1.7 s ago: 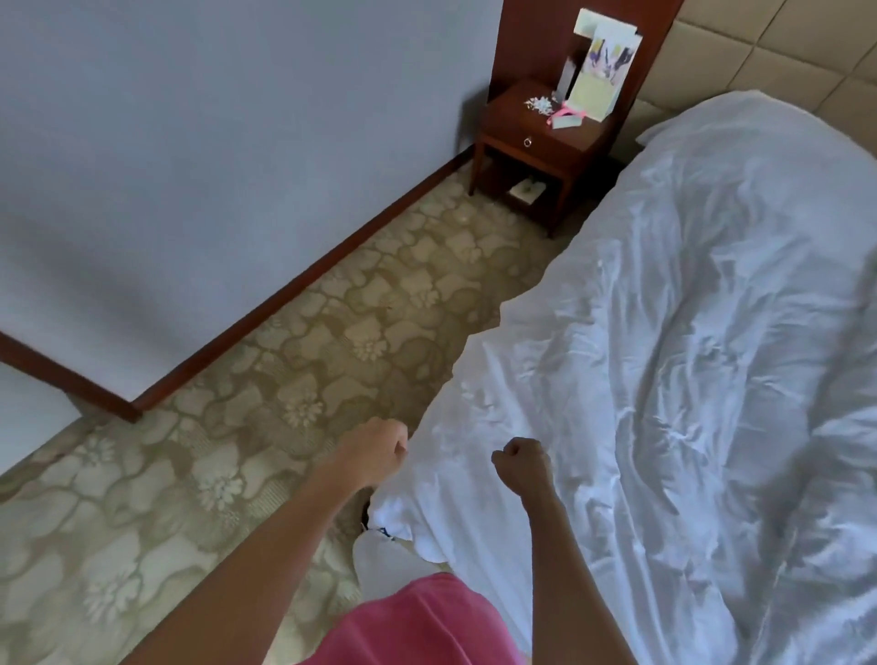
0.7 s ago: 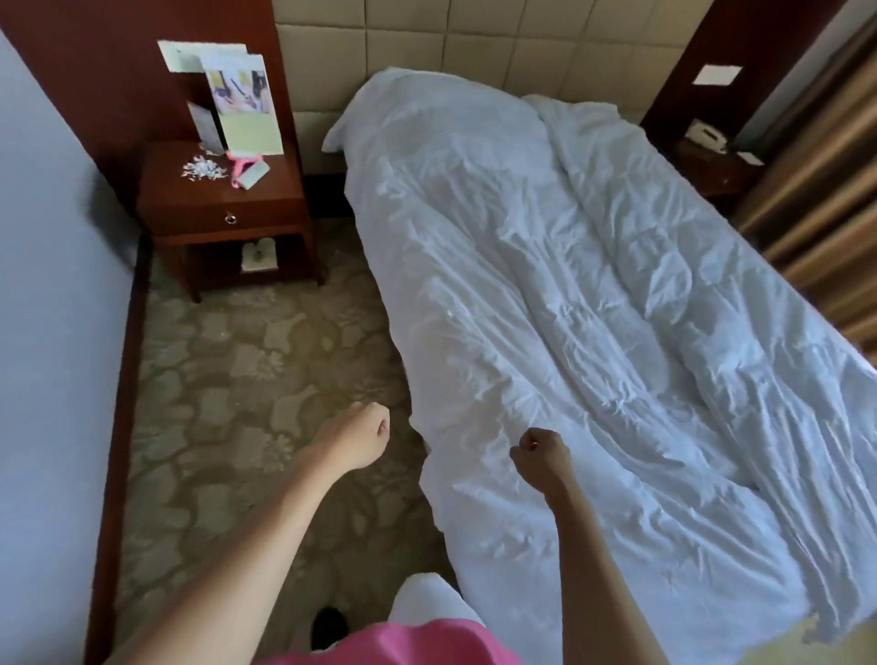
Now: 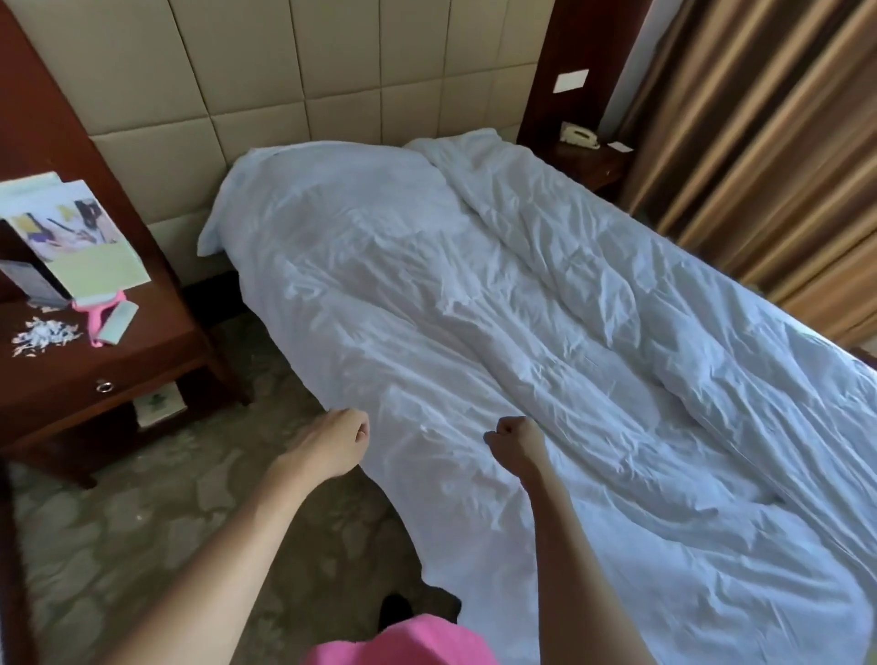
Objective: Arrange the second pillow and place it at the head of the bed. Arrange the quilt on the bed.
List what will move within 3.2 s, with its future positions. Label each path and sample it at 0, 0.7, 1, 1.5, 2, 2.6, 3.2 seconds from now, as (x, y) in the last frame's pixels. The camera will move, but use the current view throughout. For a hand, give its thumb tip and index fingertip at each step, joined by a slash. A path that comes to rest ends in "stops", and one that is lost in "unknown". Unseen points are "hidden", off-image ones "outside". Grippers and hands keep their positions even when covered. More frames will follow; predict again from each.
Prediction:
white quilt: (548, 350) (548, 350) (548, 350) (548, 350) (548, 350) (391, 157) (371, 119)
left hand: (356, 428)/(358, 445) (355, 318)/(354, 333) (326, 273)/(328, 286) (286, 175)/(286, 185) (278, 150)/(278, 153) (278, 169)/(266, 166) (290, 146)/(287, 143)
right hand: (500, 447)/(512, 440) (421, 402)/(414, 398) (388, 339)/(384, 326) (338, 206)/(336, 190) (325, 165)/(324, 161) (309, 163)/(334, 170) (298, 145)/(296, 151)

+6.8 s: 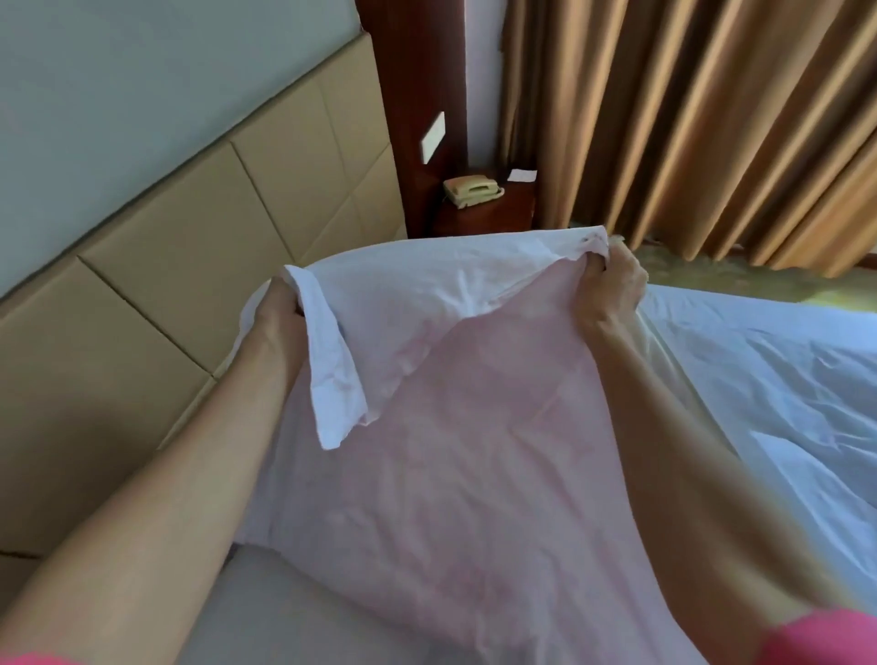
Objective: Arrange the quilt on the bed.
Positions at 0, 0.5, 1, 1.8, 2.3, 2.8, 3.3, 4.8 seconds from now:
white quilt: (548, 425) (558, 359) (558, 382) (722, 462) stops
right hand: (608, 247)/(592, 265) (632, 179)/(622, 197) (555, 265)/(550, 253) (496, 477)/(488, 487) outside outside unknown

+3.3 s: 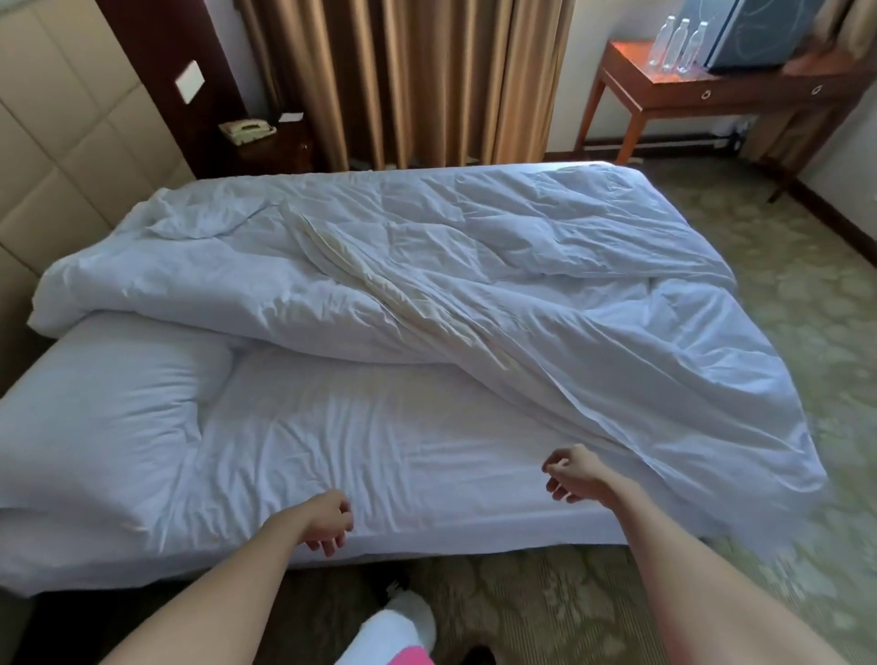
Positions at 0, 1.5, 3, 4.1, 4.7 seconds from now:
white quilt: (459, 288) (459, 288) (614, 273) (765, 241) outside
left hand: (342, 520)/(345, 530) (535, 448)/(538, 455) (666, 369)/(659, 384) outside outside
right hand: (554, 466)/(547, 476) (586, 398)/(571, 391) (671, 393)/(663, 381) (848, 331)/(860, 336) outside

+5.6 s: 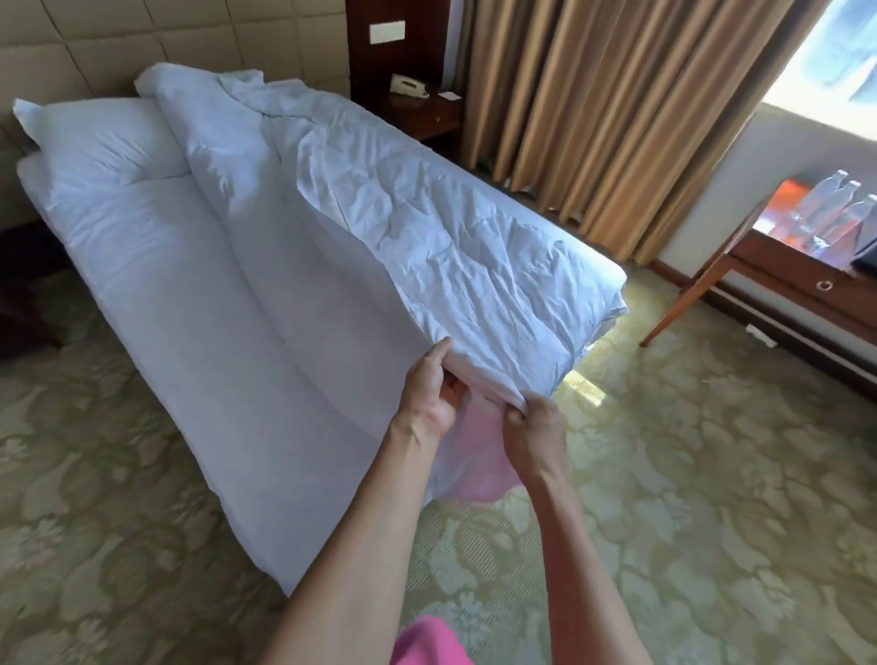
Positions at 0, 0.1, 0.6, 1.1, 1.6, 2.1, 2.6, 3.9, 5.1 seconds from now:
white quilt: (384, 261) (418, 253) (478, 226) (531, 181) (620, 143) (565, 151) (544, 155) (614, 122) (607, 124)
left hand: (455, 339)/(467, 344) (483, 327)/(495, 334) (589, 268)/(592, 272) (619, 223)/(612, 224) (683, 175)/(680, 170) (639, 192)/(639, 188) (602, 205)/(603, 196) (672, 206)/(654, 217) (691, 220)/(685, 231)
right hand: (513, 405)/(514, 424) (541, 394)/(548, 412) (611, 303)/(618, 302) (622, 240)/(639, 253) (701, 188)/(729, 191) (662, 190)/(684, 184) (595, 188)/(603, 203) (636, 187)/(634, 191) (648, 185)/(645, 191)

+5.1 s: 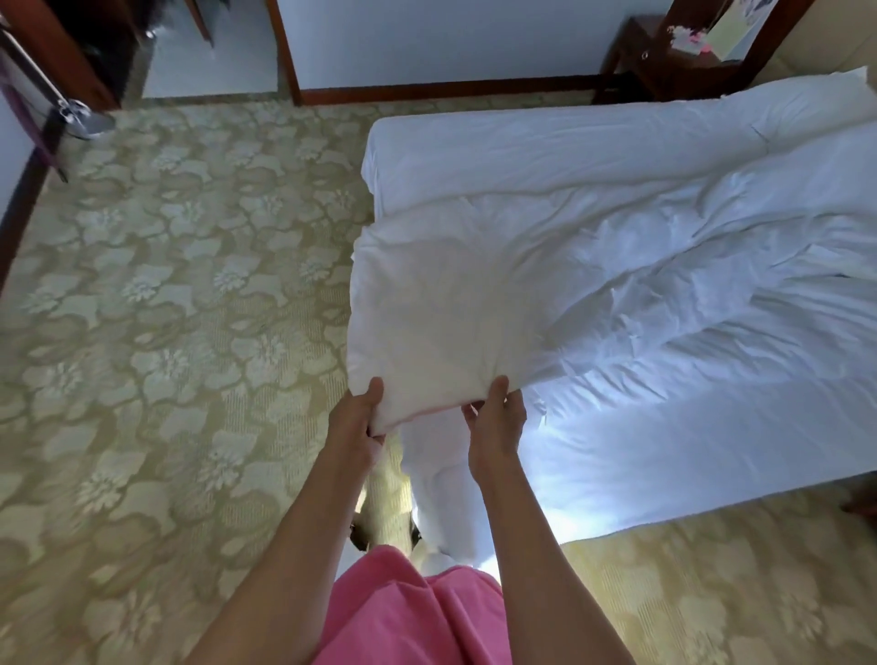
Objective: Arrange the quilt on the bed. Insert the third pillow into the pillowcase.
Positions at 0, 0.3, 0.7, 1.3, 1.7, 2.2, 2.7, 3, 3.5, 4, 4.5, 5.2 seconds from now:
white quilt: (644, 281) (650, 293) (621, 267) (621, 267) (621, 267) (621, 267) (621, 267) (621, 267) (621, 267) (621, 267) (621, 267) outside
left hand: (386, 378)/(381, 369) (373, 390)/(366, 372) (399, 470)/(396, 469) (625, 463)/(630, 468) (805, 491)/(812, 501) outside outside outside outside outside outside outside
right hand: (501, 380)/(492, 367) (506, 390)/(486, 396) (494, 481)/(483, 472) (753, 523)/(736, 522) outside outside outside outside outside outside outside outside

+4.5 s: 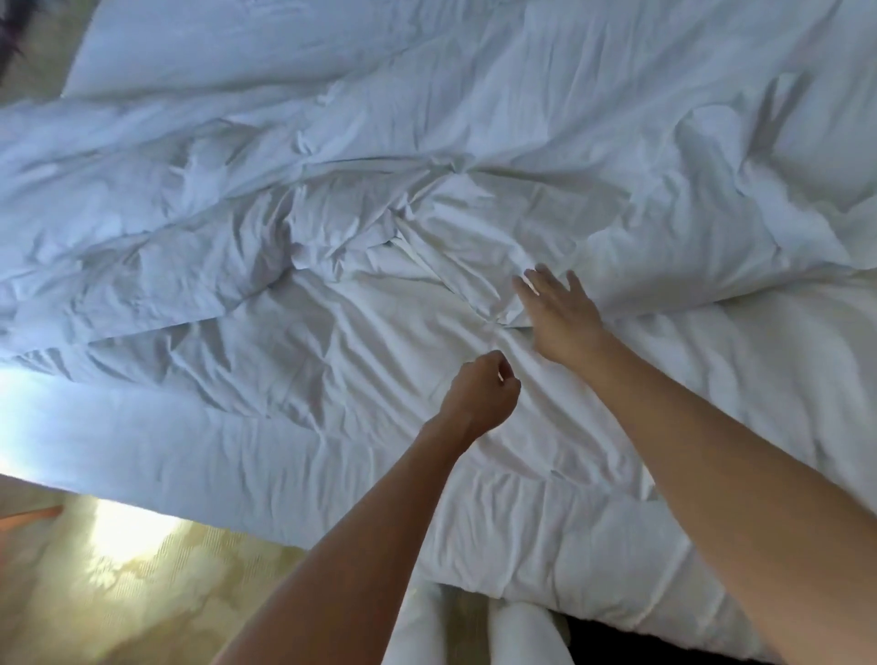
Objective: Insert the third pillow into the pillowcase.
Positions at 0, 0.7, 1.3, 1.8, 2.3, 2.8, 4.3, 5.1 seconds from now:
white quilt: (370, 233) (475, 261) (549, 282) (563, 281) (597, 281) (605, 278) (186, 268) (197, 288)
left hand: (507, 378)/(508, 383) (608, 420)/(620, 407) (670, 470)/(688, 434) (663, 476)/(668, 464) (790, 494)/(775, 426) (779, 368)/(795, 334) (145, 322)/(196, 310) (199, 410)/(210, 405)
right hand: (545, 326)/(523, 277) (712, 424)/(691, 419) (850, 457)/outside (837, 479)/(820, 480) (815, 441)/(852, 448) (671, 440)/(681, 419) (189, 313)/(223, 289) (318, 346)/(358, 305)

